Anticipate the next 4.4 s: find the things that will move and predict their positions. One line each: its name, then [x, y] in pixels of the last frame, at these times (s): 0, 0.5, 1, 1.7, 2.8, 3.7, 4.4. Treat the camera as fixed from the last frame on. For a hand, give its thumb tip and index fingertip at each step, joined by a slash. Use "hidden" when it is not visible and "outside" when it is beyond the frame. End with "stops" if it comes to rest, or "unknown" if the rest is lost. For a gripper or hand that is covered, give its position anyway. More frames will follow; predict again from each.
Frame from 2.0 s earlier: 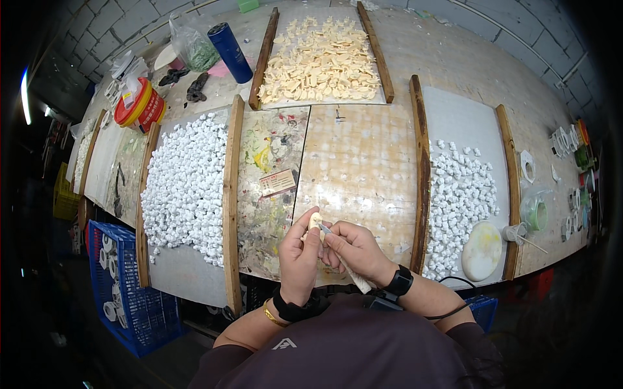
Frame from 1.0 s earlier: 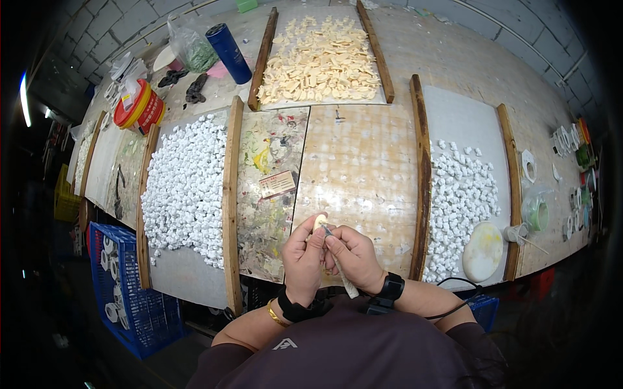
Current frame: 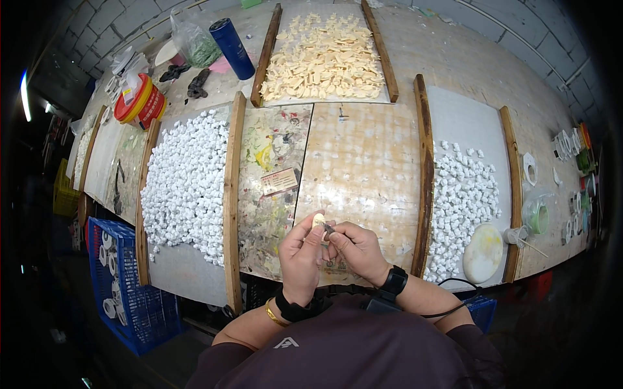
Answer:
right hand: [332, 236]/[325, 237] [332, 235]/[327, 241] [332, 235]/[329, 240] [333, 238]/[333, 234] [329, 237]/[334, 234] [342, 229]/[344, 226] [350, 233]/[340, 217]

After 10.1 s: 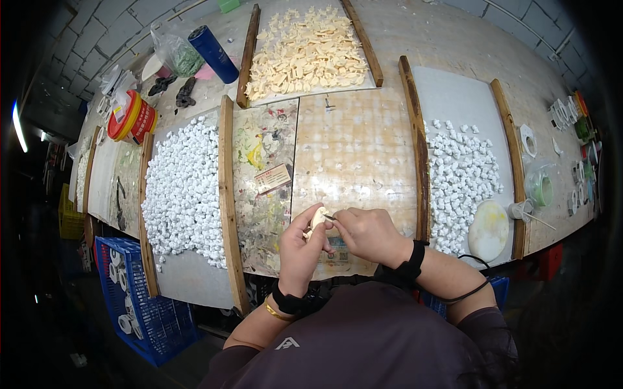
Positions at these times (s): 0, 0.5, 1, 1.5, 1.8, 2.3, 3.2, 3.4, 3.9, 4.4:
small cream figurine: [317, 219] [317, 219] [313, 217] [310, 217] [308, 217] [306, 215] [305, 215] [304, 214] [303, 207] [305, 208]
trimming knife with pale handle: [333, 219] [329, 224] [329, 221] [326, 222] [324, 221] [321, 219] stops
left hand: [322, 224]/[323, 205] [321, 223]/[323, 208] [320, 222]/[318, 205] [317, 220]/[316, 208] [314, 219]/[313, 210] [312, 216]/[310, 209] [310, 217]/[309, 209] [310, 216]/[308, 209] [307, 212]/[305, 196] [309, 214]/[306, 195]
right hand: [340, 227]/[344, 225] [336, 230]/[340, 228] [335, 227]/[329, 218] [330, 229]/[326, 217] [328, 229]/[323, 217] [323, 225]/[320, 212] [326, 224]/[318, 212] [323, 224]/[318, 212] [322, 218]/[310, 209] [321, 222]/[312, 207]

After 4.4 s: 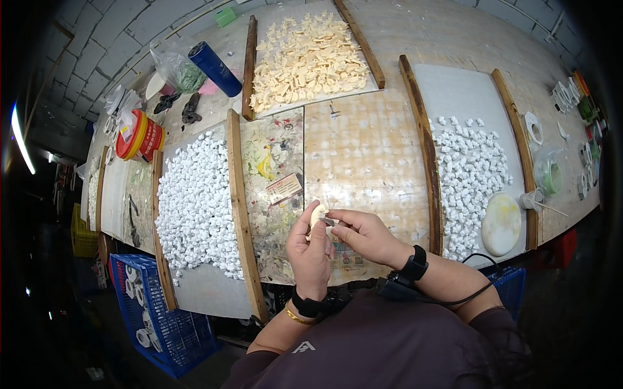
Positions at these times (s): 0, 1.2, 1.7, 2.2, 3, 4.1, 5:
small cream figurine: [317, 216] [312, 219] [320, 222] [325, 225] [332, 233] [320, 227] [318, 227]
trimming knife with pale handle: [331, 223] [340, 214] [345, 213] [376, 208] [352, 229] [336, 230] [333, 227]
left hand: [321, 221]/[317, 203] [319, 223]/[314, 206] [324, 229]/[322, 211] [328, 230]/[329, 215] [332, 235]/[336, 223] [325, 232]/[314, 219] [324, 233]/[312, 222]
right hand: [334, 229]/[325, 214] [345, 222]/[339, 207] [356, 219]/[346, 206] [369, 219]/[354, 213] [372, 230]/[359, 226] [341, 239]/[336, 228] [337, 234]/[335, 233]

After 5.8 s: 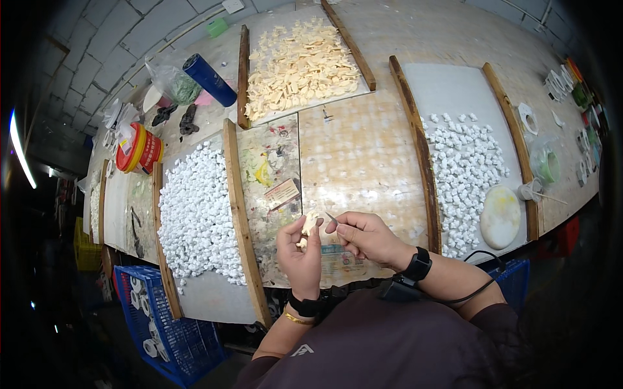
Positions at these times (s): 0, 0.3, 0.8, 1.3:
trimming knife with pale handle: [335, 221] [369, 241] [378, 239] [371, 260]
left hand: [315, 230]/[303, 221] [305, 225]/[301, 217] [277, 139]/[290, 142] [316, 228]/[322, 222]
right hand: [338, 228]/[328, 231] [353, 222]/[344, 226] [364, 218]/[356, 222] [369, 259]/[359, 258]

